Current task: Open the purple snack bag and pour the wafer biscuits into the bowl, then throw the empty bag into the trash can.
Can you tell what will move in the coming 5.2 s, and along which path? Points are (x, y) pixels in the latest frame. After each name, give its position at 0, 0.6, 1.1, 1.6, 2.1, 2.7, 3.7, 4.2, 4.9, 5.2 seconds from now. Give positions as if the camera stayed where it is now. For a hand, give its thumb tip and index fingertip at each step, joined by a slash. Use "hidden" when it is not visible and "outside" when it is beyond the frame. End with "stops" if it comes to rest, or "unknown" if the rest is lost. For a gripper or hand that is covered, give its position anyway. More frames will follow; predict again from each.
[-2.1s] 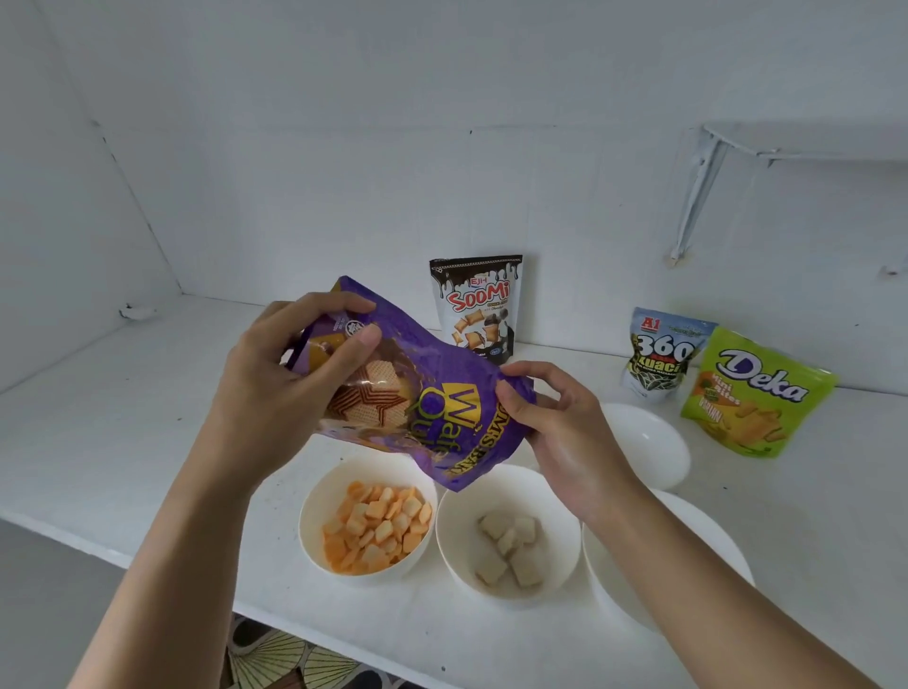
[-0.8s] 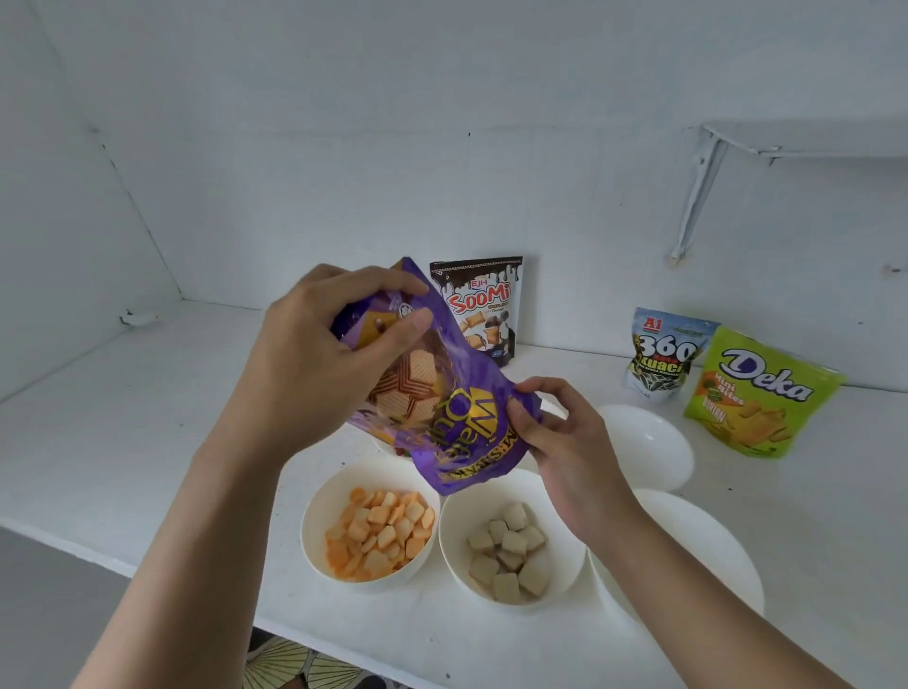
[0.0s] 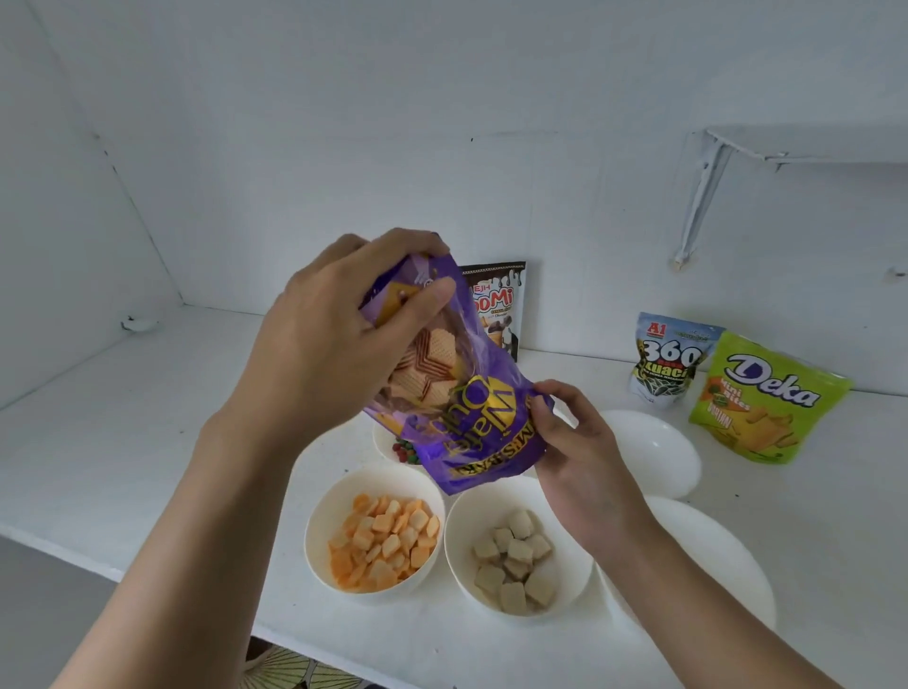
purple Wafer Qube snack bag: (447, 381) (468, 420) (465, 437) (459, 382) (477, 431) (492, 429) (463, 433) (399, 422) (63, 669) outside
left hand: (438, 275)/(444, 243) (464, 316)/(464, 290) (471, 346)/(470, 316) (478, 289)/(480, 248) (502, 372)/(526, 332) (458, 384)/(487, 351) (417, 409)/(453, 391) (344, 434)/(353, 404) outside outside
right hand: (534, 405)/(529, 389) (536, 435)/(538, 420) (530, 449)/(545, 458) (532, 412)/(560, 429) (494, 450)/(508, 443) (522, 441)/(533, 424) (526, 444)/(523, 414) (462, 448)/(469, 390) (130, 588)/(131, 558) outside

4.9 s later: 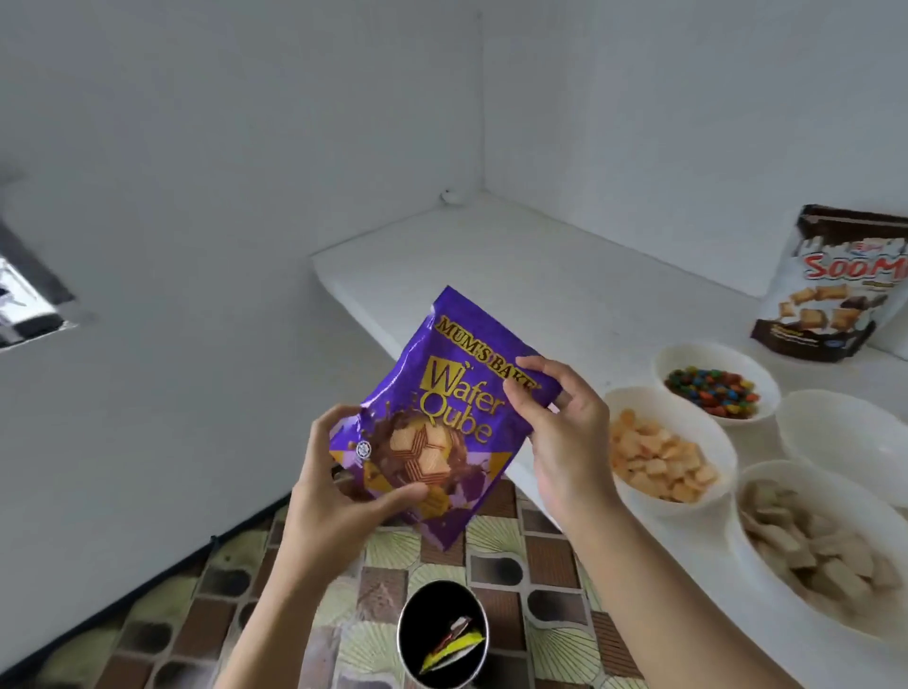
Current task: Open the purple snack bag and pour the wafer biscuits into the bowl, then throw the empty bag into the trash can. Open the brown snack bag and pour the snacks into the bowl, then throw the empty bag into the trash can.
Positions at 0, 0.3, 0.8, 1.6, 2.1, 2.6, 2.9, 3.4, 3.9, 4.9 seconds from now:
purple Wafer Qube snack bag: (443, 415) (371, 468) (395, 530) (442, 632) (442, 632) hidden hidden hidden hidden hidden
brown and white SooMi snack bag: (833, 287) (833, 287) (833, 287) (833, 287) (833, 287) (833, 287) (833, 287) (811, 306) (700, 262) (562, 324)
left hand: (426, 497)/(372, 415) (332, 480)/(301, 441) (361, 531)/(364, 520) (379, 538)/(381, 535) (434, 343)/(446, 357) (760, 258)/(763, 277) (837, 209)/(850, 224) (820, 216)/(835, 221) (700, 178)/(738, 165) (543, 252)/(553, 238)
right hand: (505, 385)/(517, 364) (401, 418)/(393, 413) (412, 501)/(406, 495) (415, 530)/(411, 520) (492, 367)/(490, 366) outside outside outside (840, 189)/(827, 170) (588, 246)/(582, 235)

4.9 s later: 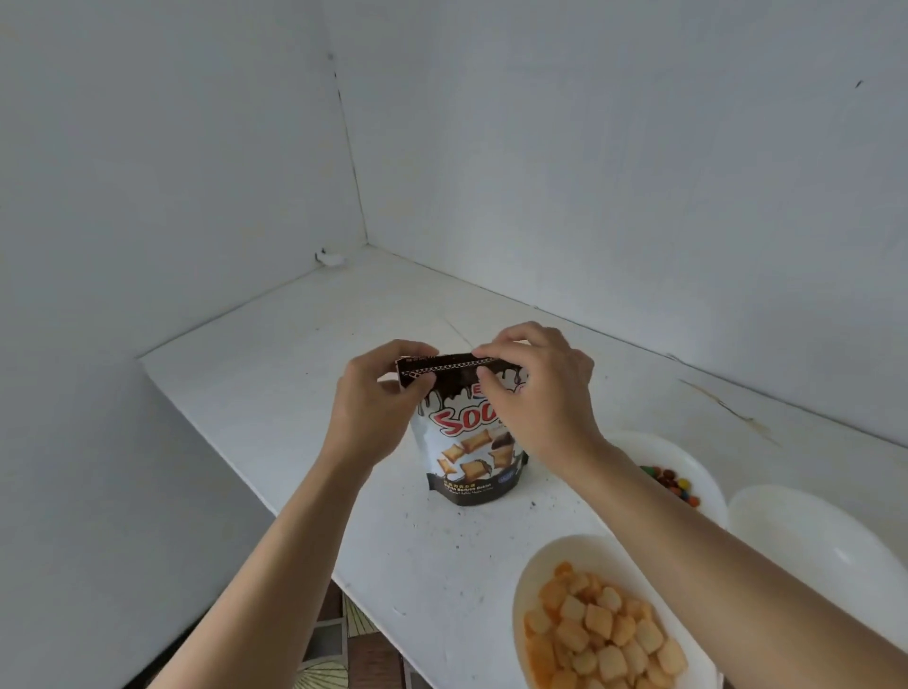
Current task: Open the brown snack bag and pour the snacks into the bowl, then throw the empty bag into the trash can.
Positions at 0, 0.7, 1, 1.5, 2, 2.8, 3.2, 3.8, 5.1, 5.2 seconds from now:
brown and white SooMi snack bag: (468, 430) (470, 427) (468, 431) (475, 440) (489, 453) (491, 460) (499, 447) (502, 430) (784, 434) (771, 466)
left hand: (423, 374)/(433, 356) (428, 377)/(434, 354) (432, 377)/(438, 353) (452, 364)/(465, 373) (480, 387)/(492, 392) (485, 393)/(495, 395) (467, 347)/(488, 351) (476, 323)/(504, 323) (718, 397)/(694, 359) (730, 397)/(699, 362)
right hand: (480, 364)/(471, 349) (453, 376)/(429, 356) (445, 371)/(433, 366) (477, 375)/(479, 370) (499, 389)/(493, 391) (517, 392)/(501, 399) (510, 408)/(512, 395) (514, 400)/(519, 389) outside outside

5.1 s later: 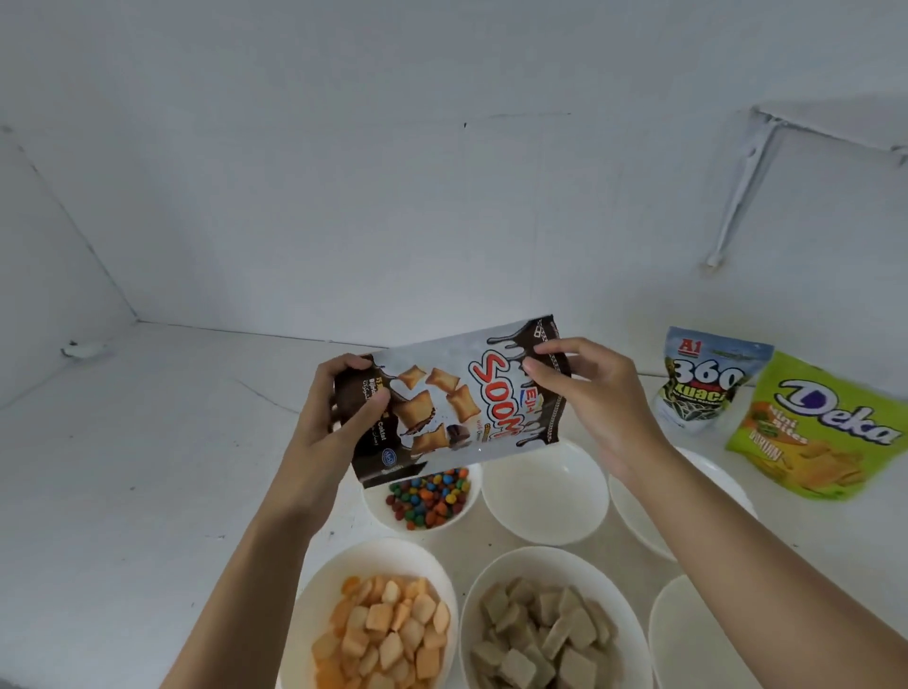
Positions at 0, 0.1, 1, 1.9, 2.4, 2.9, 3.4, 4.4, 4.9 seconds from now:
brown and white SooMi snack bag: (457, 401) (458, 429) (487, 410) (477, 416) (457, 381) (478, 397) (488, 361) (493, 392) (508, 371)
left hand: (378, 392)/(366, 365) (383, 389)/(368, 366) (421, 423)/(400, 387) (433, 380)/(417, 347) (414, 322)/(400, 286) (447, 317)/(442, 293) (470, 289)/(472, 245) (467, 378)/(486, 302) (461, 369)/(476, 326)
right hand: (530, 360)/(537, 348) (528, 389)/(534, 371) (557, 350)/(561, 330) (547, 424)/(553, 408) (536, 394)/(544, 381) (542, 422)/(555, 411) (551, 403)/(565, 392) (558, 420)/(572, 408) (570, 405)/(586, 387)

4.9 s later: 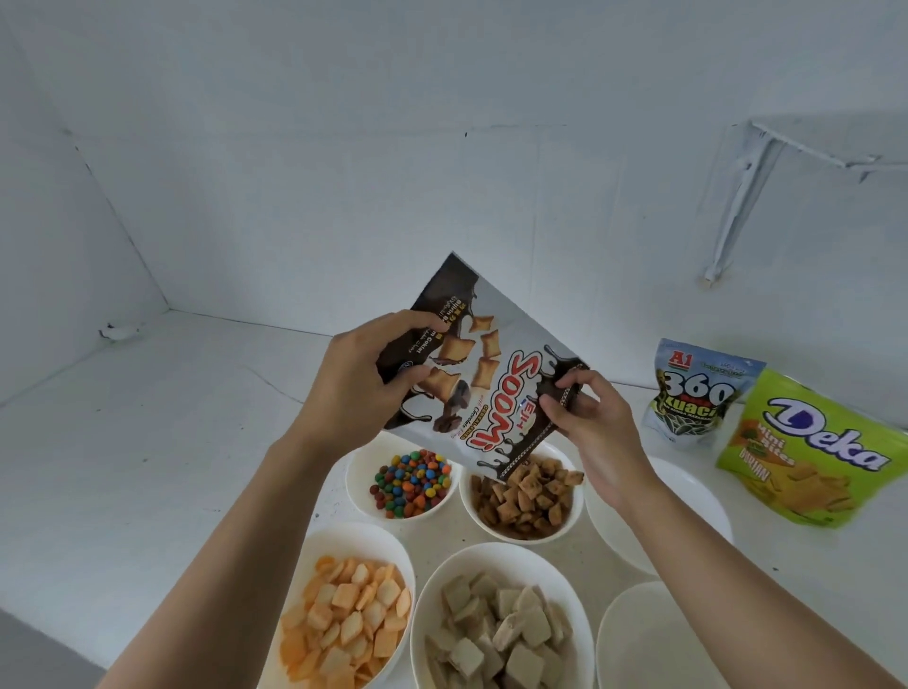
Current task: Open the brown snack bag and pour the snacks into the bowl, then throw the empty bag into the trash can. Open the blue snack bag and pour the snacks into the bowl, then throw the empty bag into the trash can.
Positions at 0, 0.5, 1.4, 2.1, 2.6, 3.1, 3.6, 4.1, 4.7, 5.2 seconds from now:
brown and white SooMi snack bag: (478, 369) (450, 407) (450, 403) (295, 487) outside outside outside outside outside hidden
left hand: (428, 364)/(442, 323) (411, 425)/(380, 388) (419, 388)/(421, 358) (228, 447)/(215, 407) outside outside outside outside outside (230, 503)/(227, 523)
right hand: (541, 407)/(558, 391) (508, 433)/(544, 378) (519, 382)/(518, 343) (364, 360)/(349, 374) outside/(17, 585) outside outside outside outside (321, 498)/(314, 499)

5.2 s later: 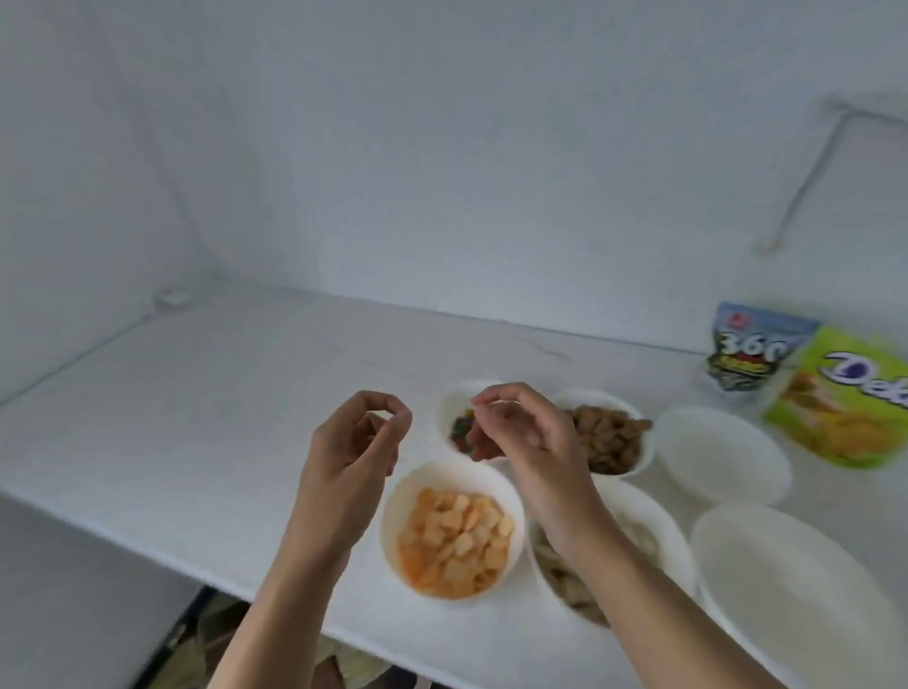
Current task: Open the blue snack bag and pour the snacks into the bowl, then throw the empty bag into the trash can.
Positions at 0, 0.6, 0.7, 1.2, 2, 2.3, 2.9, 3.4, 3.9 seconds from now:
small brown pillow-shaped snack piece: (641, 425) (641, 425) (641, 425) (641, 425) (638, 414) (637, 405) (634, 413) (634, 413) hidden
left hand: (406, 414)/(410, 428) (564, 351)/(576, 353) (576, 353)/(586, 357) (581, 384)/(596, 391) (569, 385)/(587, 387) (566, 384)/(586, 385) (569, 383)/(587, 385) (578, 383)/(600, 386) (697, 327)/(707, 330)
right hand: (482, 412)/(475, 413) (701, 374)/(703, 374) (706, 380)/(705, 379) (689, 402)/(682, 393) (663, 415)/(641, 409) (663, 418)/(635, 399) (668, 422)/(643, 397) (665, 407)/(651, 396) (759, 356)/(748, 349)

